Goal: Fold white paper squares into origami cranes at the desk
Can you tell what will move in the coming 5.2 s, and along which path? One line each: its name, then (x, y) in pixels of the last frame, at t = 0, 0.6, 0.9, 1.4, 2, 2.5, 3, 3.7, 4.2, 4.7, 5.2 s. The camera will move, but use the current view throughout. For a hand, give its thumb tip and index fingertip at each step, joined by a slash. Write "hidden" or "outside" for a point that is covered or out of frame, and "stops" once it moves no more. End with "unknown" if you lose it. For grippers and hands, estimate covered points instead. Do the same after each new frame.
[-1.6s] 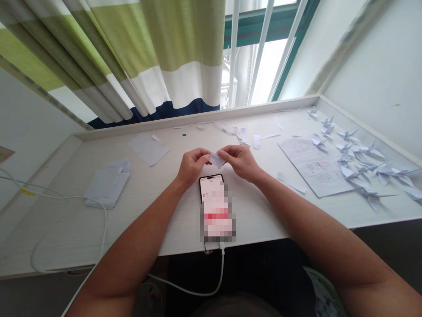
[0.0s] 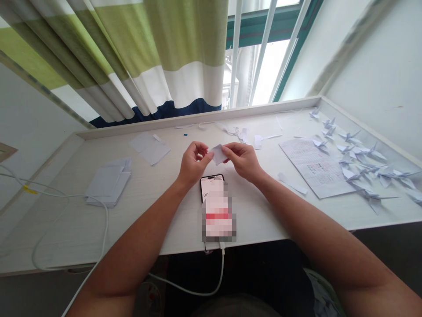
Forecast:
left hand: (213, 152)/(208, 151) (218, 154)/(216, 156) (219, 154)/(216, 154) (215, 151)/(210, 146) (219, 153)/(216, 146) (218, 157)/(216, 146) (217, 156)/(216, 149) (216, 156)/(215, 153) (219, 155)/(217, 158) stops
right hand: (219, 147)/(219, 152) (219, 148)/(217, 148) (218, 153)/(216, 151) (218, 157)/(213, 158) (222, 154)/(219, 157) (221, 156)/(216, 157) (215, 163)/(215, 160) (214, 163)/(218, 155) (217, 154)/(220, 159) (218, 153)/(218, 156) (213, 155)/(215, 159)

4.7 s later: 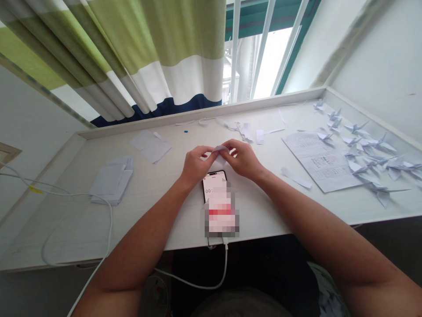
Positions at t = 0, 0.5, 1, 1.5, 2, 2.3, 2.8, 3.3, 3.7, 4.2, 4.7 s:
left hand: (220, 150)/(220, 152) (218, 151)/(217, 153) (220, 148)/(219, 152) (214, 149)/(213, 148) (216, 156)/(222, 153) (218, 160)/(222, 156) (215, 158)/(218, 159) stops
right hand: (219, 149)/(220, 152) (214, 151)/(217, 155) (220, 149)/(219, 156) (219, 148)/(221, 154) (223, 147)/(225, 153) (224, 149)/(226, 156) (231, 158)/(217, 159) (224, 160)/(218, 159) (222, 154)/(219, 157) stops

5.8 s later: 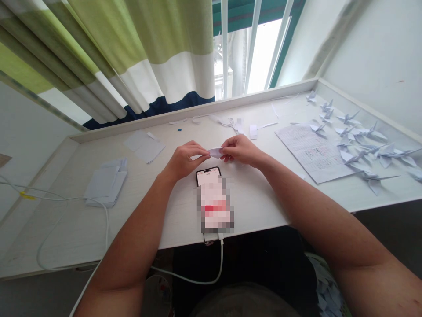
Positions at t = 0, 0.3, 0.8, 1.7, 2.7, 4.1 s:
left hand: (211, 158)/(211, 158) (210, 151)/(205, 146) (213, 151)/(206, 155) (215, 148)/(210, 149) (213, 146)/(207, 148) (211, 146)/(209, 145)
right hand: (217, 152)/(220, 155) (216, 153)/(217, 156) (212, 154)/(215, 158) (208, 146)/(213, 153) (212, 144)/(214, 147) (213, 150)/(209, 150)

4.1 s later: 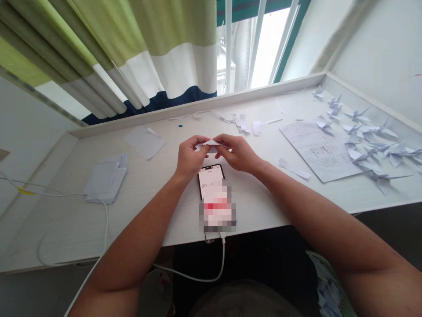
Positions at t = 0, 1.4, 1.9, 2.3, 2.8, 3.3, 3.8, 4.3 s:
folded white origami paper: (210, 145) (213, 145) (213, 147) (214, 148) (218, 143) (220, 147) (218, 145) (215, 139)
left hand: (213, 143)/(212, 141) (218, 140)/(215, 141) (216, 141)/(216, 145) (219, 143)/(217, 147) (221, 141)/(221, 146) (224, 145)/(222, 146) (222, 142)/(221, 144) (222, 147)/(217, 140)
right hand: (216, 147)/(211, 147) (215, 135)/(216, 144) (213, 143)/(215, 142) (215, 138)/(215, 143) (217, 134)/(221, 138) (218, 132)/(222, 139) (219, 130)/(223, 136) (218, 132)/(223, 141)

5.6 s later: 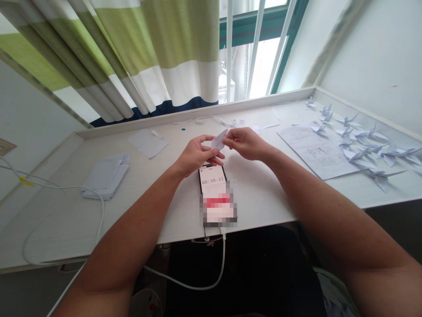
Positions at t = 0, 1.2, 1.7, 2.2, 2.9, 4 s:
folded white origami paper: (219, 141) (217, 145) (214, 145) (212, 143) (215, 145) (208, 150)
left hand: (225, 151)/(219, 141) (224, 142)/(221, 150) (221, 139)/(218, 147) stops
right hand: (217, 141)/(231, 148) (218, 138)/(221, 144) (223, 130)/(219, 132) (221, 132)/(218, 131) (223, 131)/(222, 133) (219, 143)/(216, 145)

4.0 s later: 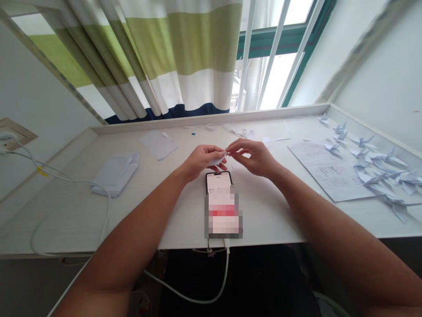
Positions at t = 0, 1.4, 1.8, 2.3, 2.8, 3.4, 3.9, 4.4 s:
left hand: (231, 152)/(227, 156) (231, 153)/(226, 157) (231, 148)/(228, 154) (231, 148)/(228, 153) (232, 146)/(229, 150) (236, 147)/(231, 151) (235, 145)/(231, 150) (239, 148)/(232, 152)
right hand: (229, 153)/(226, 154) (227, 153)/(230, 147) (228, 150)/(227, 149) (228, 148)/(227, 150) (230, 145)/(227, 147) (229, 145)/(230, 150) stops

